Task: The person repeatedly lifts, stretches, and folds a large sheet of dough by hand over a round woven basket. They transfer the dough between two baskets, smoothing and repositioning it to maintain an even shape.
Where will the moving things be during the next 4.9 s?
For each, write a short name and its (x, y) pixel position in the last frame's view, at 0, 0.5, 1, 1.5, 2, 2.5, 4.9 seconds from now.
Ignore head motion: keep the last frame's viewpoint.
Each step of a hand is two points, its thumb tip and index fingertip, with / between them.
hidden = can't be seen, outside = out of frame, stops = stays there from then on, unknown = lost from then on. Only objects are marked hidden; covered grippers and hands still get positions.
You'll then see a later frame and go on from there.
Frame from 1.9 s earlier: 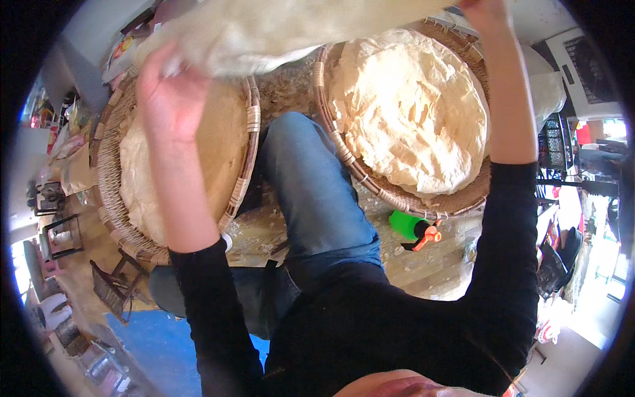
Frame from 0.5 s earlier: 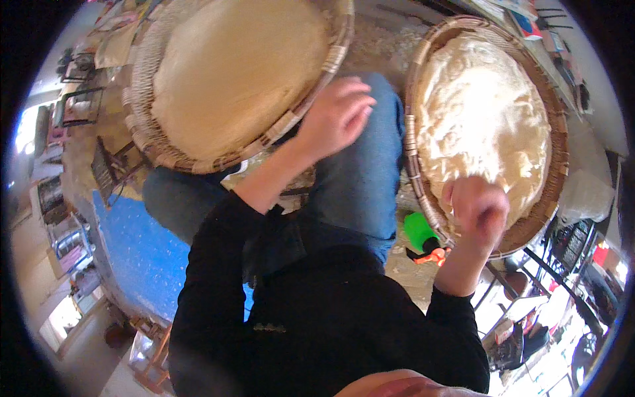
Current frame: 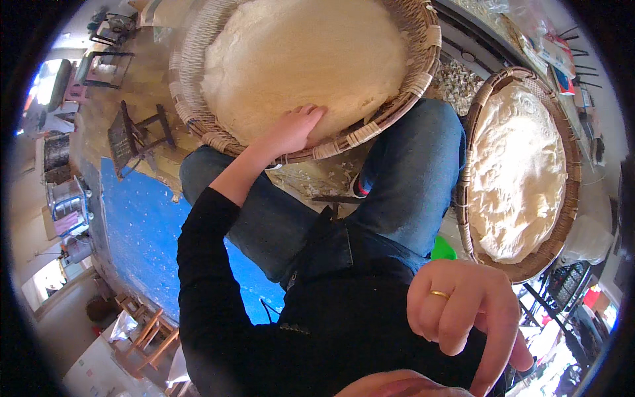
thin round dough sheet: (303, 65) (303, 65) (296, 68) (294, 43) (287, 44) (288, 50) (567, 158)
left hand: (314, 139)/(321, 110) (326, 130)/(329, 104) (304, 96)/(307, 90) (269, 60)/(272, 51) (321, 95)/(318, 91) (288, 108)/(285, 102) (593, 124)/(591, 116)
right hand: (531, 361)/(478, 393) (434, 369)/(353, 358) (331, 123)/(330, 112) (312, 129)/(326, 119) (337, 39)/(339, 39) (312, 102)/(312, 105) unknown

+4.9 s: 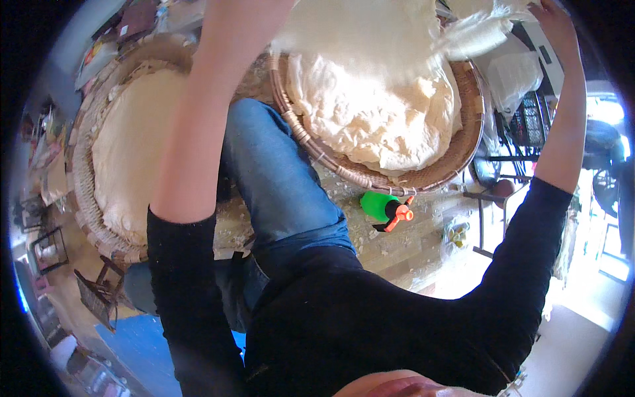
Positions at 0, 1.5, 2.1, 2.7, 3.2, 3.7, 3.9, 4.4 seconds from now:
thin round dough sheet: (372, 25) (362, 86) (308, 91) stops
thin round dough sheet: (134, 149) (134, 149) (134, 149) (138, 180) (140, 180) (147, 163) (130, 164) (118, 167)
left hand: outside (368, 157)/(362, 157) (171, 195)/(168, 194) (186, 186)/(184, 183) (188, 177)/(187, 176) (172, 162)/(169, 161) (128, 158)/(128, 155) (139, 179)/(138, 170)
right hand: (525, 3)/outside (400, 103)/(410, 88) (334, 98)/(332, 85) (187, 187)/(193, 178) (188, 184)/(197, 178) (185, 185)/(194, 179) (188, 185)/(196, 178) (153, 95)/(159, 97)

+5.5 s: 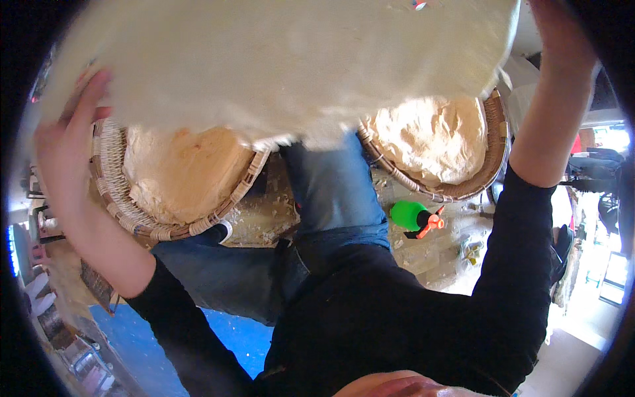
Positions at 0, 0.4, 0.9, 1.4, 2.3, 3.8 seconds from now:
thin round dough sheet: (288, 60) (421, 26) (417, 94) (413, 101) (430, 100) (430, 100)
thin round dough sheet: (184, 169) (184, 169) (184, 169) (184, 169) (185, 153) (157, 149)
left hand: (102, 82)/(96, 77) outside (368, 99)/(377, 97) (352, 107)/(354, 99) (232, 180)/(230, 172) (172, 130)/(171, 124)

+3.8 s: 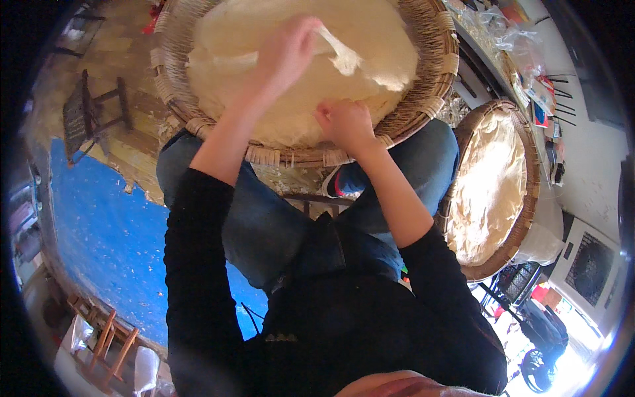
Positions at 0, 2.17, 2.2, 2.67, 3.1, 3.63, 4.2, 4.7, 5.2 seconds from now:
thin round dough sheet: (313, 45) hidden (582, 79) (451, 216) (444, 209) (424, 194) (475, 219) (536, 211) (480, 197)
left hand: (312, 34)/(315, 26) (416, 99)/(420, 103) (424, 101)/(433, 107) (382, 129)/(410, 145) (377, 177)/(377, 163) (357, 183)/(355, 169) (416, 128)/(415, 117) (545, 177)/(544, 169) (453, 201)/(454, 188)

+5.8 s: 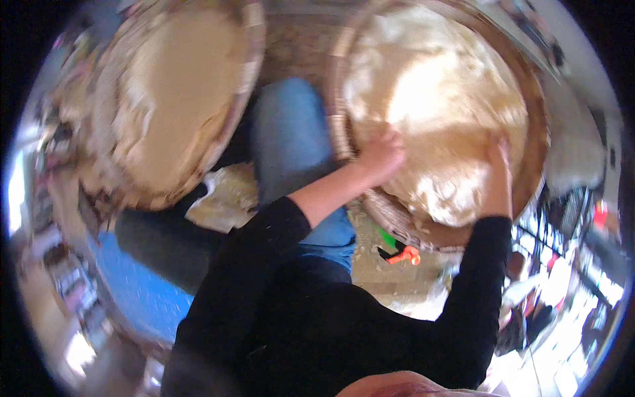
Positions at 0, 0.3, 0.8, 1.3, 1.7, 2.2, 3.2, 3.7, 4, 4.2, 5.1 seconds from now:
thin round dough sheet: (179, 99) (179, 99) (179, 99) (178, 106) (188, 93) (184, 81) hidden hidden (92, 129) (144, 61) (438, 117)
left hand: (402, 165)/(402, 152) (283, 113)/(281, 100) (206, 141)/(202, 137) (233, 102)/(232, 101) (199, 86)/(204, 88) (171, 73)/(168, 80) unknown
right hand: (487, 130)/(502, 129) (474, 126)/(484, 114) (312, 96)/(304, 89) (224, 117)/(244, 114) (229, 114)/(243, 111) (226, 110)/(234, 100) (207, 103)/(217, 93) (135, 169)/(144, 121) (208, 86)/(236, 40) unknown

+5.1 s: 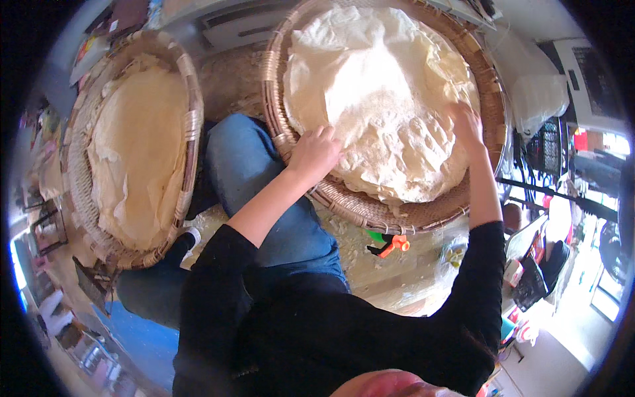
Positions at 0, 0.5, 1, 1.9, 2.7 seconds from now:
thin round dough sheet: (139, 157) (139, 157) (139, 157) (139, 157) (125, 163)
left hand: (342, 162)/(339, 149) (352, 154)/(348, 147) (350, 109)/(350, 76) (277, 130)/(275, 114) (122, 185)/(125, 181)
right hand: (455, 116)/(447, 106) (420, 68)/(422, 57) (373, 34)/(387, 24) (432, 91)/(449, 81) (156, 179)/(153, 170)

